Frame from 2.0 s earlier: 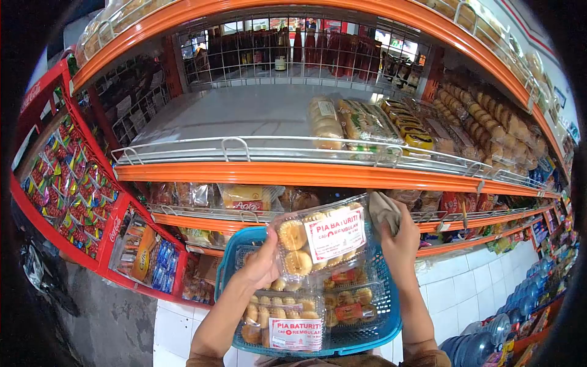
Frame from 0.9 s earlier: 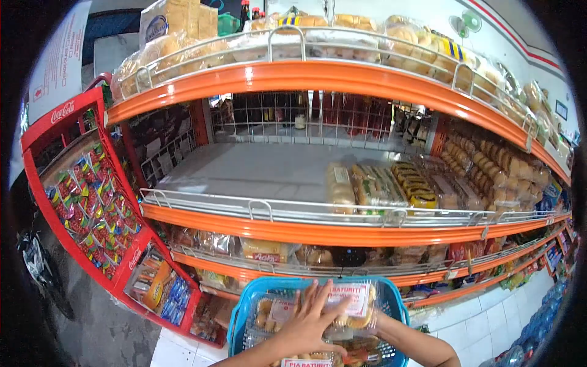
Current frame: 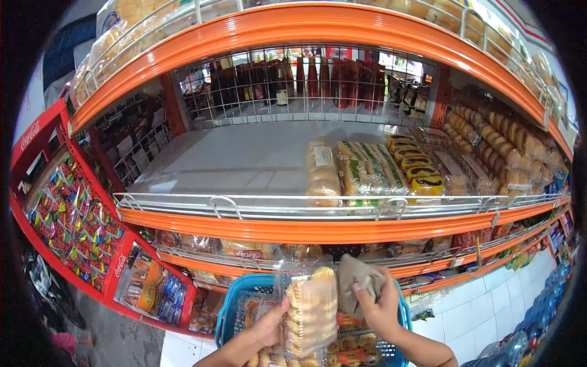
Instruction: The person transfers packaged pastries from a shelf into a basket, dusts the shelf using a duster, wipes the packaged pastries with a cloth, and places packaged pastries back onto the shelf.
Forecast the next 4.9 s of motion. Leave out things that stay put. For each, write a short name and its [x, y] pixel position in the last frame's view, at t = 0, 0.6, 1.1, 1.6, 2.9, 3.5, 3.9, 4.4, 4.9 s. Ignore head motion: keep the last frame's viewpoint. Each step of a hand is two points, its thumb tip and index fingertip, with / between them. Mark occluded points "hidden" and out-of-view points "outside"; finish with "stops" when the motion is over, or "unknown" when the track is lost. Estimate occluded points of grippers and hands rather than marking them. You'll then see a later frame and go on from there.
grey-green cloth: [358, 283] [340, 304] [299, 338] [285, 321] [345, 290] [320, 295] [311, 307] [291, 320] [275, 353]
clear Pia Baturiti pastry box: [308, 309] [295, 299] [296, 294] [289, 295] [283, 325] [281, 318] [275, 318] [273, 306] [256, 294]
left hand: [286, 293]/[308, 298] [261, 268]/[302, 281] [268, 272]/[308, 285] [270, 274]/[297, 280] [285, 317]/[307, 320] [296, 312]/[306, 311] [302, 295]/[317, 302] [284, 301]/[300, 312] [283, 290]/[296, 313]
right hand: [360, 285]/[370, 271] [339, 318]/[348, 291] [312, 351]/[293, 344] [292, 360]/[275, 356] [339, 309]/[351, 287] [315, 319]/[308, 310] [310, 328]/[300, 322] [309, 333]/[290, 330] outside

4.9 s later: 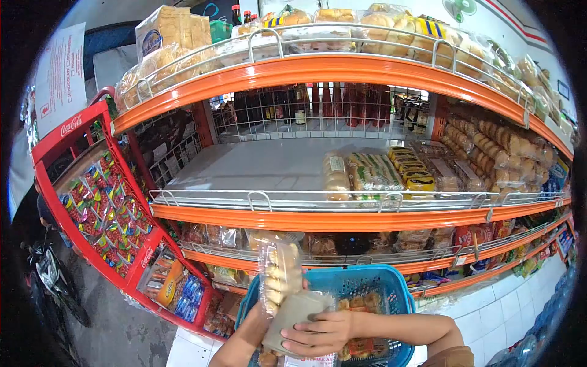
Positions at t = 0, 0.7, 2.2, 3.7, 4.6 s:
grey-green cloth: [295, 320] [313, 327] [342, 321] [342, 311] [372, 286]
clear Pia Baturiti pastry box: [280, 274] [275, 278] [280, 175] [286, 181] [286, 181]
left hand: [303, 268]/[315, 284] [270, 257]/[288, 268] [298, 163]/[271, 154] [293, 147]/[289, 141] [300, 360]/[303, 332]
right hand: [303, 339]/[289, 337] [325, 338]/[314, 311] [347, 330]/[353, 311] [354, 323]/[352, 304] [376, 292]/[381, 274]

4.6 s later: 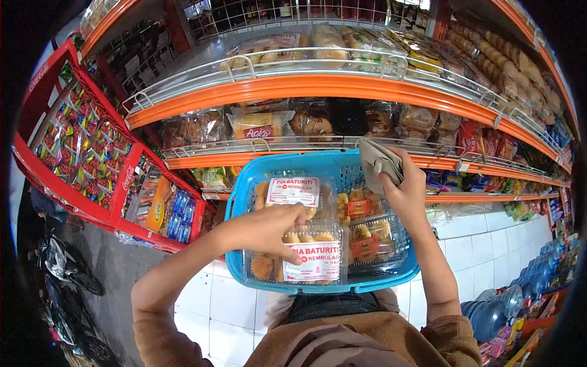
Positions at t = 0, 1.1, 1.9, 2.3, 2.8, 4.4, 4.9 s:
grey-green cloth: [379, 165] [313, 203] [335, 177] [328, 205] [362, 149] hidden hidden
clear Pia Baturiti pastry box: [298, 255] [329, 176] [324, 171] [320, 171] [329, 200] hidden [173, 65]
left hand: [299, 262]/[301, 225] [299, 149]/[335, 167] [299, 154]/[318, 168] [288, 149]/[310, 162] [316, 162]/[331, 190] unknown
right hand: [384, 173]/[389, 150] [322, 235]/[299, 219] [342, 207]/[327, 190] [320, 239]/[308, 224] [364, 177]/[353, 149] unknown

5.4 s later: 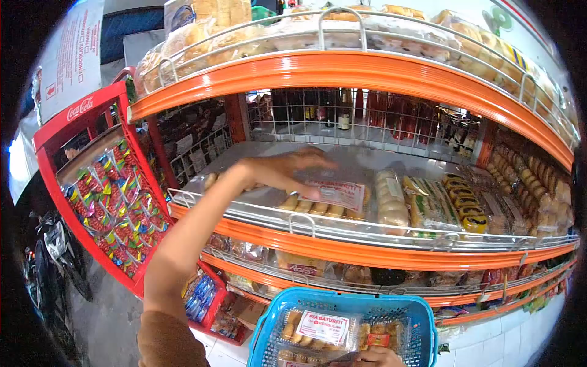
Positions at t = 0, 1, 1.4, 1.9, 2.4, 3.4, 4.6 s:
grey-green cloth: hidden outside outside outside outside [419, 302] [361, 312]
clear Pia Baturiti pastry box: [328, 200] [338, 194] stops
clear Pia Baturiti pastry box: [218, 183] [218, 183] [218, 183] [235, 178] [272, 179] [282, 183] [282, 183]
clear Pia Baturiti pastry box: [317, 329] [317, 329] [317, 329] [317, 329] [317, 329] [317, 329] [349, 326]
left hand: [314, 191]/[324, 159] [351, 170]/[318, 186] [350, 175]/[318, 193] [239, 172]/[234, 171] [282, 163]/[266, 172] [364, 333]/[365, 323] [337, 288]/[358, 294]
right hand: outside outside outside outside outside/[338, 359] [419, 311]/[429, 290] [374, 325]/[368, 308]

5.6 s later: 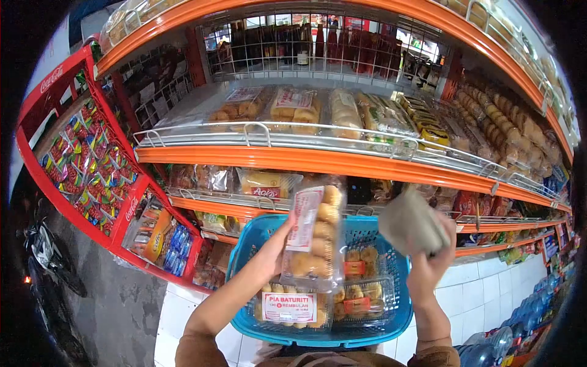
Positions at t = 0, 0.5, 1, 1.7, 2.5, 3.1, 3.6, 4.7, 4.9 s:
grey-green cloth: [413, 223] [321, 274] [339, 257] [337, 223] [322, 239] [328, 241] [323, 236] [343, 224] [342, 225]
clear Pia Baturiti pastry box: [314, 233] [279, 232] [298, 237] [209, 173] [262, 83] [279, 76] [278, 80] [266, 80] [266, 80]
left hand: [295, 213]/[322, 219] [293, 222]/[314, 213] [292, 231]/[307, 232] [209, 145]/[230, 156] [263, 75]/[251, 74] [289, 70]/[286, 72] [286, 90]/[279, 85] [288, 256]/[274, 253] [299, 287]/[289, 278]
right hand: [395, 248]/[410, 219] [328, 274]/[332, 249] [335, 253]/[344, 231] [338, 218]/[346, 201] [322, 242]/[325, 221] [327, 240]/[332, 223] [321, 235]/[326, 219] [341, 221]/[347, 205] [341, 222]/[347, 206]

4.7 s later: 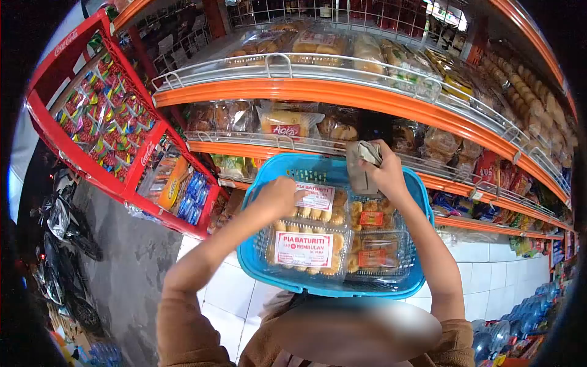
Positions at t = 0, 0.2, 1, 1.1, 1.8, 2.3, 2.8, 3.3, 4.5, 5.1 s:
grey-green cloth: [363, 165] [363, 166] [385, 137] [375, 136] [356, 158] [379, 141] [377, 149] [375, 158] [362, 169] [363, 171]
clear Pia Baturiti pastry box: [306, 249] [306, 248] [302, 229] [311, 215] [342, 218] [334, 206] [328, 202] [329, 187] [327, 1] [344, 32]
left hand: [305, 197]/[290, 194] [314, 228]/[305, 220] [306, 220]/[315, 211] [306, 192]/[315, 194] [330, 170]/[349, 187] [310, 164]/[335, 178] [298, 162]/[329, 168] [293, 153]/[330, 159] outside [346, 8]/[330, 4]
right hand: [362, 161]/[369, 147] [361, 162]/[368, 147] [390, 151]/[395, 124] [384, 154]/[384, 125] [370, 177]/[360, 154] [375, 155]/[381, 135] [342, 197]/[337, 183] [369, 161]/[374, 144] [365, 184]/[370, 156] [373, 186]/[373, 152]

